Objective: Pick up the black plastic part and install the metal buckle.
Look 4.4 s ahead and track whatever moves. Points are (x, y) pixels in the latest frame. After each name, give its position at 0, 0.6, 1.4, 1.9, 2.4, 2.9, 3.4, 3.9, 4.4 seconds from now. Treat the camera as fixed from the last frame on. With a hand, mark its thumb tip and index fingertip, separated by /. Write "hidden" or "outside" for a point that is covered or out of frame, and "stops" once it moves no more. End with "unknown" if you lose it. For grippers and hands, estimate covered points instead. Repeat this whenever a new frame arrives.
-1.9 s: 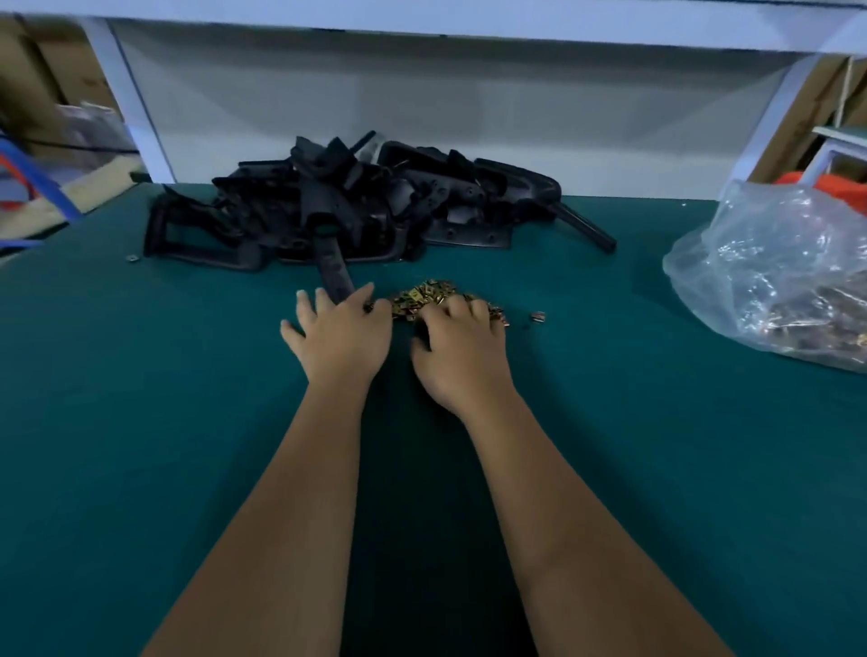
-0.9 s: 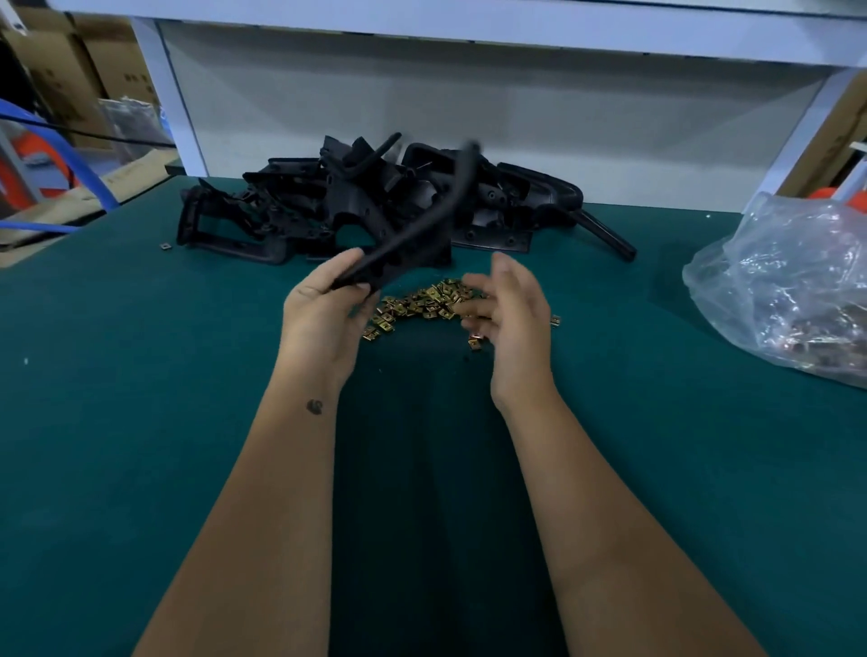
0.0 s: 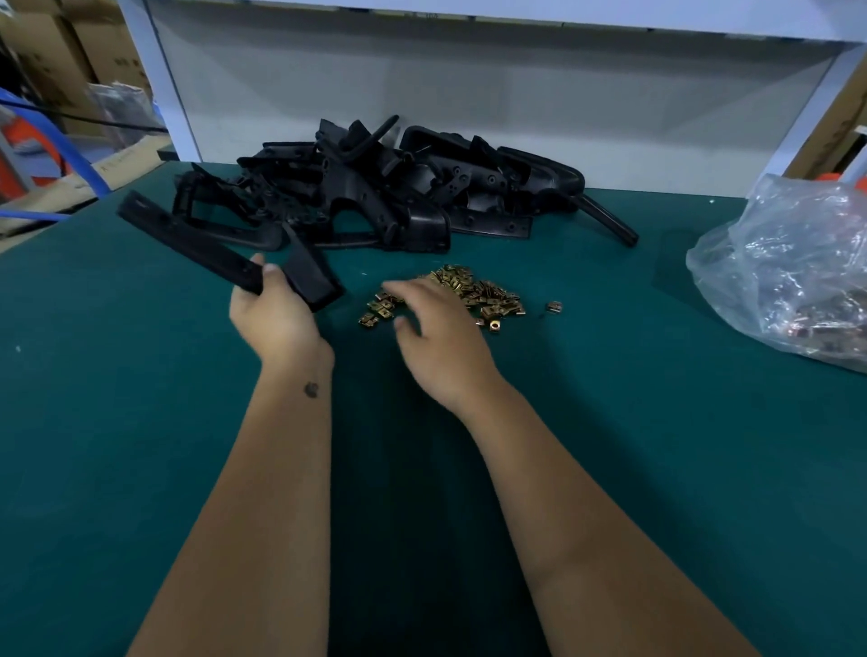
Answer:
black L-shaped plastic part: (247, 267) (312, 265) (359, 268) (396, 257) (388, 254) (394, 254) (384, 252) stops
small brass metal buckle: hidden (432, 335) (453, 279) (453, 273) (452, 272) (456, 270) (454, 268) (466, 274) (463, 271)
left hand: (272, 266)/(267, 253) (336, 277)/(328, 255) (410, 274)/(390, 264) (420, 304)/(458, 281) (442, 269)/(455, 277) (447, 272)/(458, 267) (430, 268)/(450, 269) (409, 271)/(416, 274) (425, 271)/(434, 255)
right hand: (396, 309)/(388, 266) (437, 335)/(428, 312) (455, 283)/(453, 270) (459, 283)/(460, 268) (458, 278)/(459, 266) (468, 277)/(464, 263) (455, 278)/(459, 274) (469, 281)/(471, 265) (462, 280)/(469, 269)

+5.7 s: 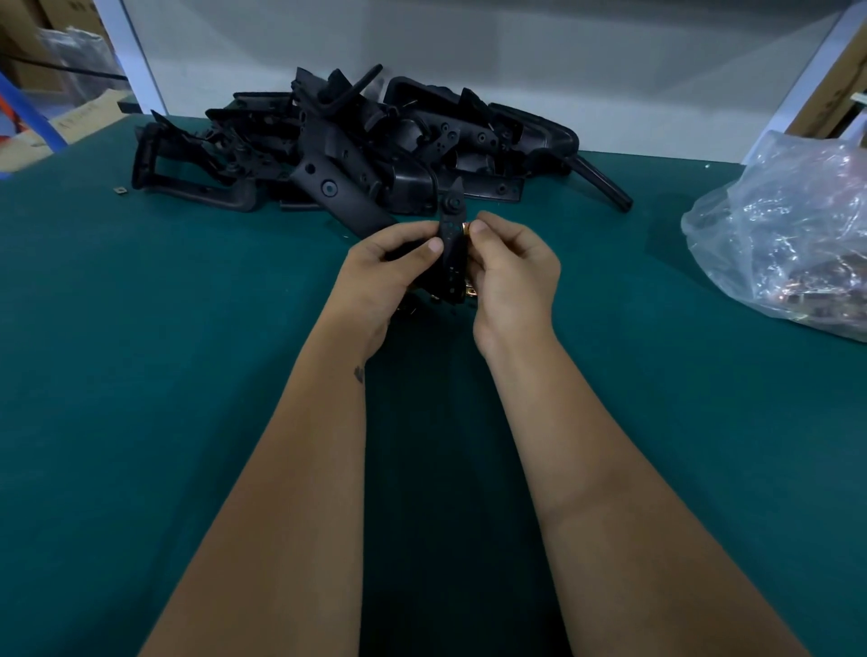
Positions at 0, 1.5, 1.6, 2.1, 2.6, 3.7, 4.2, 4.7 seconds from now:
black L-shaped plastic part: (377, 221) (351, 241) (356, 239) (377, 234) (363, 222) (367, 232) (372, 234) (399, 235)
small brass metal buckle: (466, 229) (346, 182) (351, 180) (398, 188) (415, 188) (416, 197) (423, 194) (442, 186)
small brass metal buckle: hidden (443, 285) (443, 269) (444, 232) (444, 235) (446, 234) (443, 235) (464, 224)
left hand: (436, 246)/(439, 230) (361, 249)/(358, 203) (371, 249)/(363, 200) (393, 226)/(402, 203) (417, 242)/(414, 195) (428, 252)/(418, 206) (431, 247)/(424, 207) (403, 214)/(389, 181)
right hand: (468, 232)/(472, 222) (440, 283)/(435, 275) (438, 273)/(435, 256) (447, 237)/(446, 223) (448, 236)/(448, 220) (418, 261)/(449, 228) (428, 247)/(448, 230) (444, 232)/(463, 228)

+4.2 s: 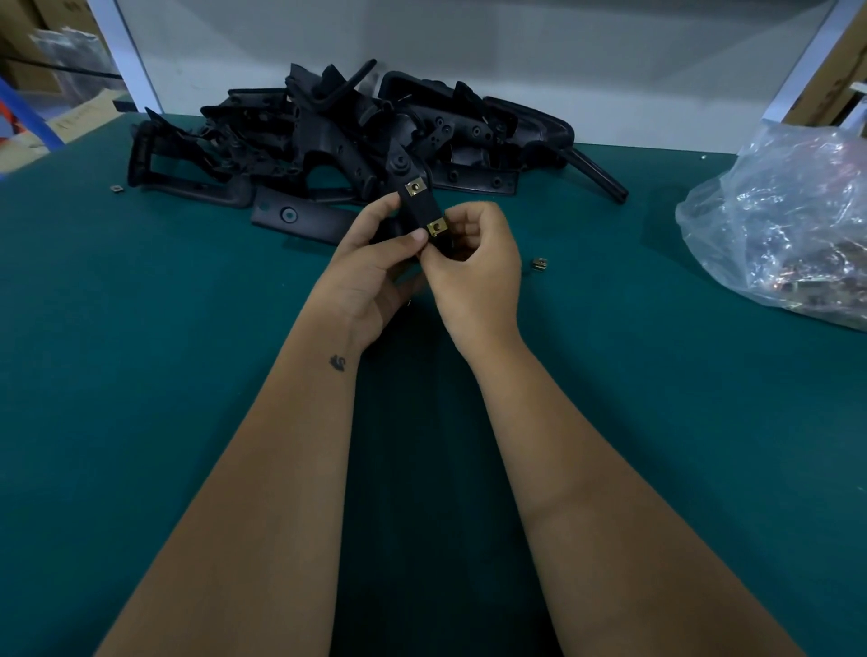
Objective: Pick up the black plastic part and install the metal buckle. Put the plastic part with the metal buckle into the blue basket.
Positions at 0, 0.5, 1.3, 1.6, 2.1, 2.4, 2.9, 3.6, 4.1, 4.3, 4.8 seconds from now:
black L-shaped plastic part: (366, 228) (392, 228) outside outside outside hidden hidden hidden hidden hidden hidden
black L-shaped plastic part: (395, 187) (395, 187) (395, 187) (395, 187) (395, 187) (395, 187) (395, 187) (395, 187) (395, 187) (388, 178) (348, 192)
small brass metal buckle: (416, 187) (434, 178) outside outside hidden hidden hidden hidden hidden hidden hidden
small brass metal buckle: (436, 228) (456, 216) outside hidden hidden hidden hidden hidden hidden hidden hidden
left hand: (424, 240)/(418, 200) (396, 207)/(382, 174) (862, 314)/(774, 194) outside outside outside (775, 411)/(799, 441) (412, 234)/(422, 224) (394, 229)/(402, 217) (396, 230)/(404, 215) (386, 225)/(385, 212)
right hand: (421, 239)/(441, 222) (437, 224)/(455, 220) outside outside outside outside (770, 313)/(743, 327) (446, 229)/(435, 217) (414, 185)/(418, 194) (422, 175)/(412, 171) (428, 247)/(405, 248)

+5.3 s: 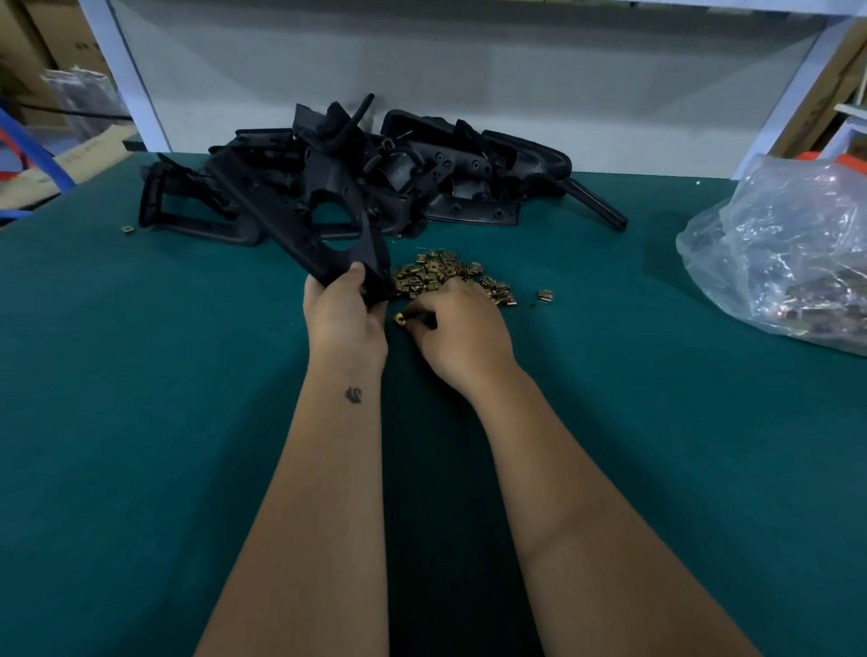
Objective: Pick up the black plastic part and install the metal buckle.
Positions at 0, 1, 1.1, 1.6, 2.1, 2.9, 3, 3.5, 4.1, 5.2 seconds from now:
black L-shaped plastic part: (318, 253) (401, 254) (401, 256) (393, 257) (405, 256) (248, 278) (283, 272) (331, 263) (369, 261) (398, 248)
small brass metal buckle: (401, 318) (471, 250) (472, 251) (461, 252) (462, 255) (302, 240) (335, 237) (384, 237) (415, 232) (455, 224)
small brass metal buckle: hidden hidden hidden hidden hidden hidden (392, 303) (445, 281) (445, 269) (453, 264)
left hand: (363, 269)/(357, 253) (442, 251)/(449, 254) (444, 251)/(454, 253) (437, 250)/(451, 254) (452, 251)/(437, 256) (289, 246)/(275, 273) (317, 245)/(304, 264) (370, 250)/(370, 253) (409, 266)/(416, 254) (450, 264)/(445, 245)
right hand: (407, 314)/(405, 304) (464, 256)/(463, 245) (467, 254)/(465, 245) (462, 257)/(461, 246) (463, 259)/(491, 227) (363, 324)/(358, 296) (398, 310)/(388, 300) (446, 290)/(443, 257) (447, 273)/(442, 259) (458, 265)/(466, 248)

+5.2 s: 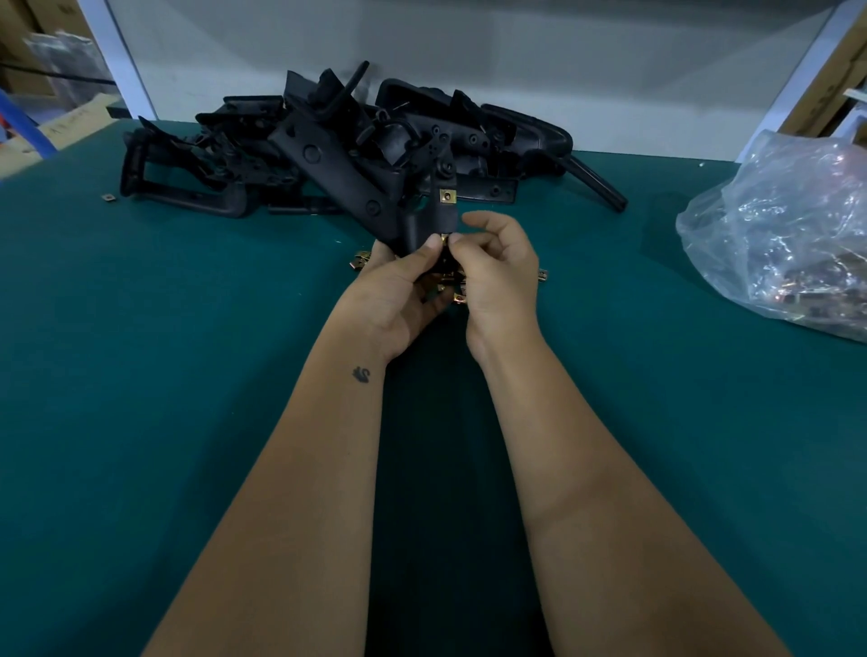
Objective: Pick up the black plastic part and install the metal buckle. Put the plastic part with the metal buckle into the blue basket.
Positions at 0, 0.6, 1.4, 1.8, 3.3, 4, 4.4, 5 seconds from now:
black L-shaped plastic part: (387, 221) (356, 226) outside outside hidden hidden hidden hidden
black L-shaped plastic part: (478, 187) (478, 187) (478, 187) (478, 187) (478, 187) (478, 187) (472, 186) (473, 240)
small brass metal buckle: (447, 196) (406, 183) outside outside hidden hidden hidden hidden
small brass metal buckle: (444, 238) (425, 225) outside hidden hidden hidden hidden hidden
left hand: (441, 239)/(437, 218) (401, 232)/(425, 233) outside outside (468, 280)/(499, 277) (405, 238)/(421, 227) (407, 235)/(424, 223) (431, 224)/(459, 218)
right hand: (449, 240)/(458, 222) (426, 253)/(427, 243) outside outside (498, 309)/(502, 294) (496, 187)/(528, 143) (507, 186)/(498, 181) (541, 260)/(542, 206)

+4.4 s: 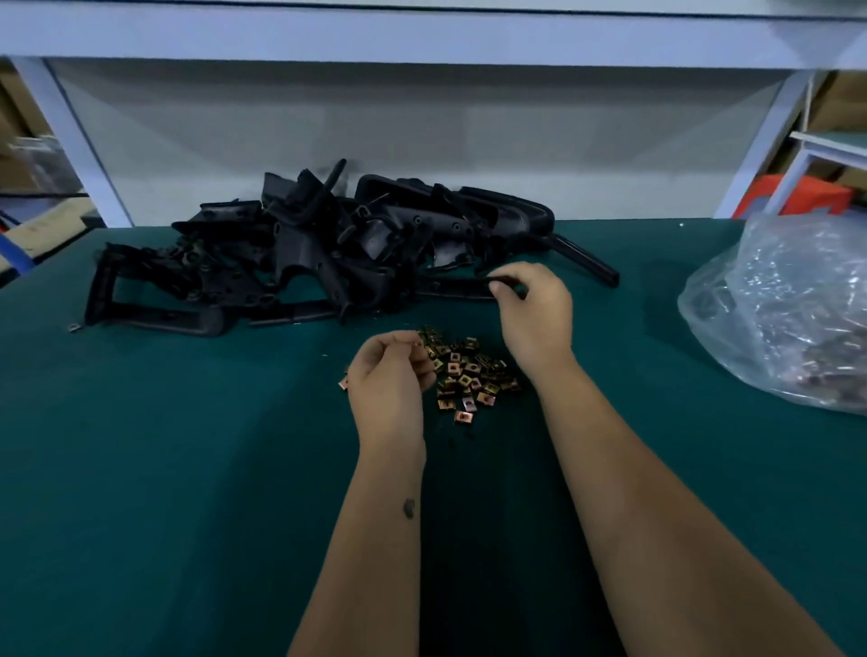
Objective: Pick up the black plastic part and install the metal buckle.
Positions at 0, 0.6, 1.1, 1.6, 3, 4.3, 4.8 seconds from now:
black L-shaped plastic part: (463, 284) (475, 363) (374, 314) (381, 338) (406, 347) (412, 346) (329, 349)
small brass metal buckle: hidden hidden (484, 396) (485, 370) (486, 347) (477, 344) (386, 314)
left hand: (399, 350)/(417, 337) (428, 361)/(458, 349) (388, 345)/(402, 348) (414, 350)/(397, 343) (455, 346)/(429, 339) (467, 342)/(416, 338) (372, 325)/(312, 350)
right hand: (499, 282)/(489, 277) (551, 375)/(547, 326) (490, 397)/(479, 379) (488, 369)/(486, 358) (487, 349)/(491, 352) (478, 344)/(474, 354) (513, 382)/(485, 380)

